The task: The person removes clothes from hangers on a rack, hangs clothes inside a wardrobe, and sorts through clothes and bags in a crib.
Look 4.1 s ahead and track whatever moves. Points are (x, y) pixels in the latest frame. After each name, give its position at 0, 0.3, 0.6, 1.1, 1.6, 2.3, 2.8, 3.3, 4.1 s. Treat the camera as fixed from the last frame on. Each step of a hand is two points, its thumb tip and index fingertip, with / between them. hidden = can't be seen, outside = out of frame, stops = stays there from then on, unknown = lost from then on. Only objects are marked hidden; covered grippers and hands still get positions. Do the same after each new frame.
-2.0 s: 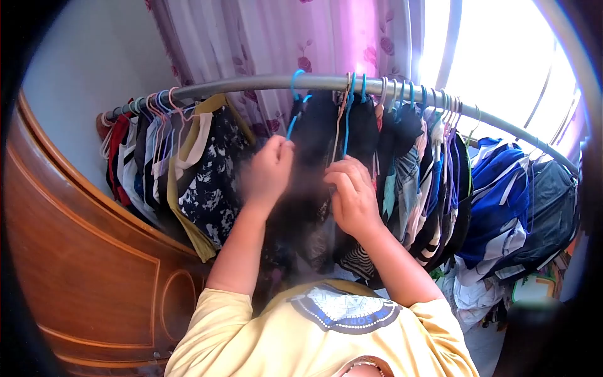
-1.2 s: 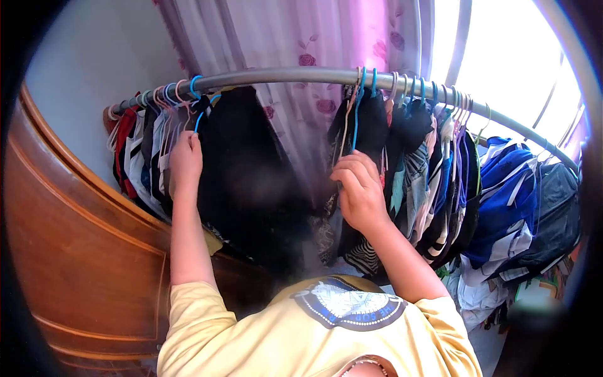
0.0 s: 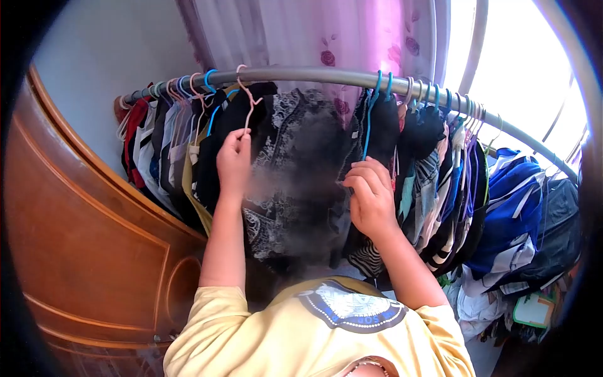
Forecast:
black and white paisley garment: (287, 179) (262, 176) (247, 169) (247, 169) (247, 169) (247, 169) hidden hidden hidden
blue denim shorts: (353, 170) (353, 170) (353, 170) (325, 182) (275, 180) (221, 169) stops
black garment on blue hanger: (380, 137) (380, 137) (380, 137) (380, 137) (380, 137) (364, 163) (308, 176) (269, 173) (243, 155)
pink floral garment: hidden hidden (398, 125) (398, 125) (398, 125) (398, 125) (398, 125) (398, 125) (335, 175)
left hand: (246, 135)/(247, 131) (222, 137)/(218, 133) (328, 160)/(326, 148) (310, 153)/(312, 151) (235, 141)/(237, 138) (371, 157)/(352, 126) (283, 139)/(269, 113) (235, 132)/(221, 114) (333, 136)/(340, 142)
right hand: (355, 190)/(351, 183) (357, 190)/(351, 183) (378, 181)/(376, 169) (373, 190)/(368, 181) (372, 189)/(368, 181) (391, 186)/(389, 170) (383, 186)/(381, 174) (398, 187)/(401, 173) (366, 188)/(366, 169)

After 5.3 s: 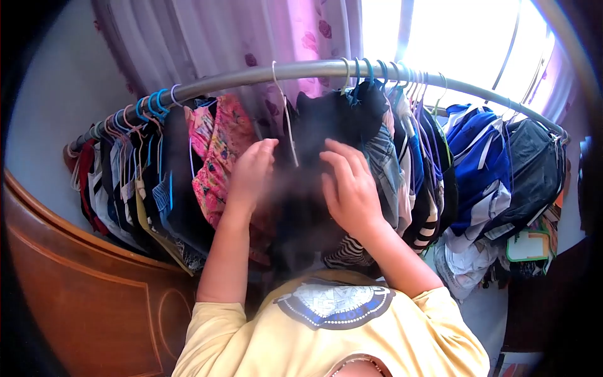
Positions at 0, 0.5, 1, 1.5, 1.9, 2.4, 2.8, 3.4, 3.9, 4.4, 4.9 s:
black garment on white hanger: (292, 188) (268, 181) (246, 183) (231, 147) hidden hidden hidden hidden hidden hidden hidden
black garment with striped cuffs: (330, 174) (330, 174) (325, 179) (286, 192) (260, 184) (240, 262) stops
turquoise shorts outfit: hidden hidden (354, 154) (354, 154) (354, 154) (354, 154) (331, 173) (248, 183) (222, 172) stops
light blue jeans outfit: (382, 156) (382, 156) (382, 156) (382, 156) (382, 156) (382, 156) (382, 156) (382, 156) (436, 187) (308, 204) (269, 231)
left hand: (269, 142)/(277, 143) (248, 150)/(255, 151) (213, 153)/(205, 145) (270, 142)/(263, 130) (217, 148)/(210, 134) (260, 142)/(245, 115) (329, 134)/(313, 113) (215, 144)/(203, 130) (392, 140)/(364, 102) (241, 148)/(230, 109) (319, 149)/(308, 123)
right hand: (328, 179)/(327, 158) (342, 175)/(343, 153) (328, 182)/(322, 166) (279, 203)/(271, 183) (335, 198)/(327, 184) (411, 153)/(412, 137) (392, 151)/(396, 129) (401, 151)/(402, 130) (419, 155)/(411, 135) (425, 151)/(417, 136) (403, 164)/(404, 138)

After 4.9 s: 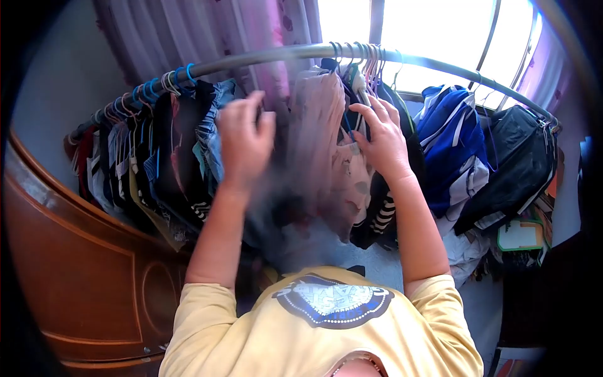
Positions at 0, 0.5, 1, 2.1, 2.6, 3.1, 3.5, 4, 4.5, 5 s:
pale pink printed garment: (316, 151) (311, 151) (257, 161) (226, 172) stops
white shirt with navy collar: hidden (325, 132) (325, 132) (331, 130) (269, 151) (270, 147) (239, 157) stops
white top with striped panel: hidden hidden (366, 171) (366, 171) (366, 171) (366, 171) (343, 141) (277, 152) (257, 140) (257, 140)
white shirt with blue sleeves: hidden hidden hidden hidden (368, 110) (368, 110) (368, 110) (368, 110) (368, 110) (322, 121)
left hand: (271, 116)/(260, 95) (299, 110)/(293, 103) (217, 122)/(207, 110) (350, 106)/(326, 89) (229, 113)/(231, 96) (251, 111)/(247, 94) (354, 120)/(357, 121) (231, 121)/(240, 122) (318, 111)/(307, 98) (306, 108)/(294, 90)
right hand: (357, 132)/(355, 107) (365, 132)/(357, 110) (367, 132)/(362, 110) (377, 116)/(382, 104) (379, 116)/(382, 102) (383, 115)/(384, 104) (382, 116)/(382, 104) (380, 115)/(382, 104) (379, 121)/(379, 109) (378, 127)/(380, 109)

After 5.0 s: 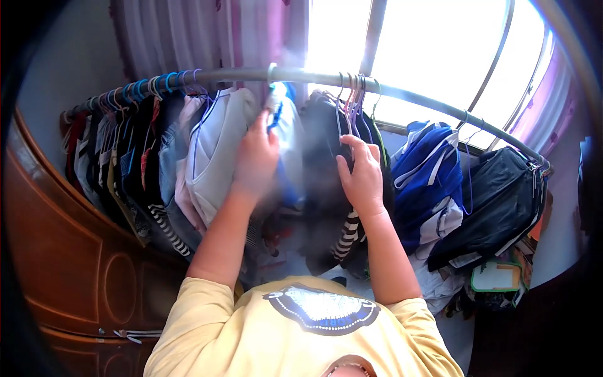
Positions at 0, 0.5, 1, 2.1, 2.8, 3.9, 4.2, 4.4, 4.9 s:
white shirt with blue sleeves: (285, 146) (230, 143) (215, 132) (215, 132) (215, 132) (215, 132) (215, 132) (215, 132) (218, 159)
black top on pale hanger: (322, 174) (322, 174) (318, 176) (210, 163) (210, 163) (210, 163) (210, 163) (210, 163) hidden
black and white striped garment: (348, 231) (348, 231) (348, 231) (324, 187) (261, 178) (248, 170) stops
white tank top with gray trim: hidden hidden hidden (344, 201) (344, 201) (313, 178) (291, 209) (269, 239) (247, 262)
left hand: (272, 131)/(264, 112) (223, 127)/(214, 107) (339, 150)/(333, 140) (345, 159)/(341, 156) (237, 145)/(235, 150) (317, 166)/(321, 149) (277, 179)/(249, 139) (253, 209)/(275, 209) (240, 268)/(266, 269)
right hand: (342, 159)/(346, 140) (347, 159)/(348, 141) (355, 158)/(353, 148) (351, 162)/(357, 146) (356, 164)/(353, 151) (318, 173)/(324, 153) (315, 228)/(308, 226) (289, 255)/(280, 254) (204, 126)/(213, 112)

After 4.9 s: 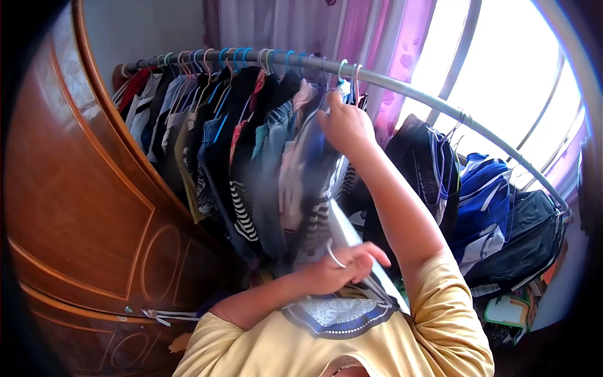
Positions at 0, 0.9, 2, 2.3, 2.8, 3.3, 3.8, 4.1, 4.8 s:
white shirt with blue sleeves: (330, 151) (356, 201) (365, 305) (374, 306) (369, 301) (364, 287) (369, 281) (390, 289) (291, 365)
white tank top with gray trim: (358, 254) (354, 293) (331, 338) (316, 313) (306, 296) (297, 284) (309, 273) (337, 292) (261, 369)
black garment on purple hanger: (410, 160) (410, 160) (410, 160) (408, 208) (342, 191) (330, 170) stops
white spotted garment: hidden hidden (456, 237) (456, 237) (456, 237) (421, 201) (418, 221) (385, 254) (270, 358)
black garment on green hanger: (449, 188) (449, 188) (449, 188) (449, 188) (449, 188) (449, 188) (449, 188) (449, 188) (374, 218)
left hand: (372, 259)/(385, 262) (378, 304)/(388, 304) (387, 298)/(383, 280) (376, 292)/(381, 266) (368, 291)/(383, 272) (363, 276)/(382, 254) (366, 267)/(383, 247) (393, 284)/(395, 244) (337, 375)/(341, 362)
right hand: (325, 115)/(333, 104) (408, 229)/(410, 222) (385, 313)/(383, 302) (441, 229)/(456, 211) (372, 171)/(376, 161) (443, 174)/(460, 161) (448, 212)/(440, 204) (410, 288)/(405, 279) (400, 159)/(406, 144)

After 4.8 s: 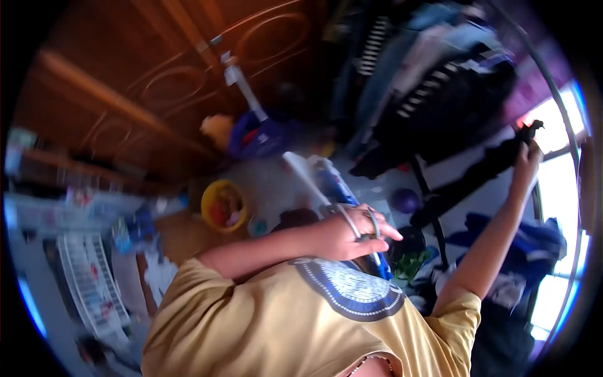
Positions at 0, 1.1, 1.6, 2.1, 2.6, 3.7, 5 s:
white shirt with blue sleeves: (349, 207) hidden (91, 278) (79, 222) hidden (56, 169) (25, 145)
white tank top with gray trim: (316, 193) hidden (100, 282) (86, 224) (68, 214) (57, 180) (31, 154)
white spotted garment: (334, 188) (131, 246) (126, 256) (101, 225) (77, 199) hidden (21, 167)
left hand: (384, 246)/(399, 236) (123, 270)/(114, 255) (98, 279)/(100, 276) (81, 219)/(80, 214) (68, 202)/(67, 199) (53, 168)/(50, 164) unknown
right hand: (524, 141)/(532, 137) (145, 269)/(143, 262) (114, 276)/(113, 273) (92, 223)/(93, 219) (74, 206)/(75, 201) (60, 171)/(62, 168) (21, 143)/(24, 138)

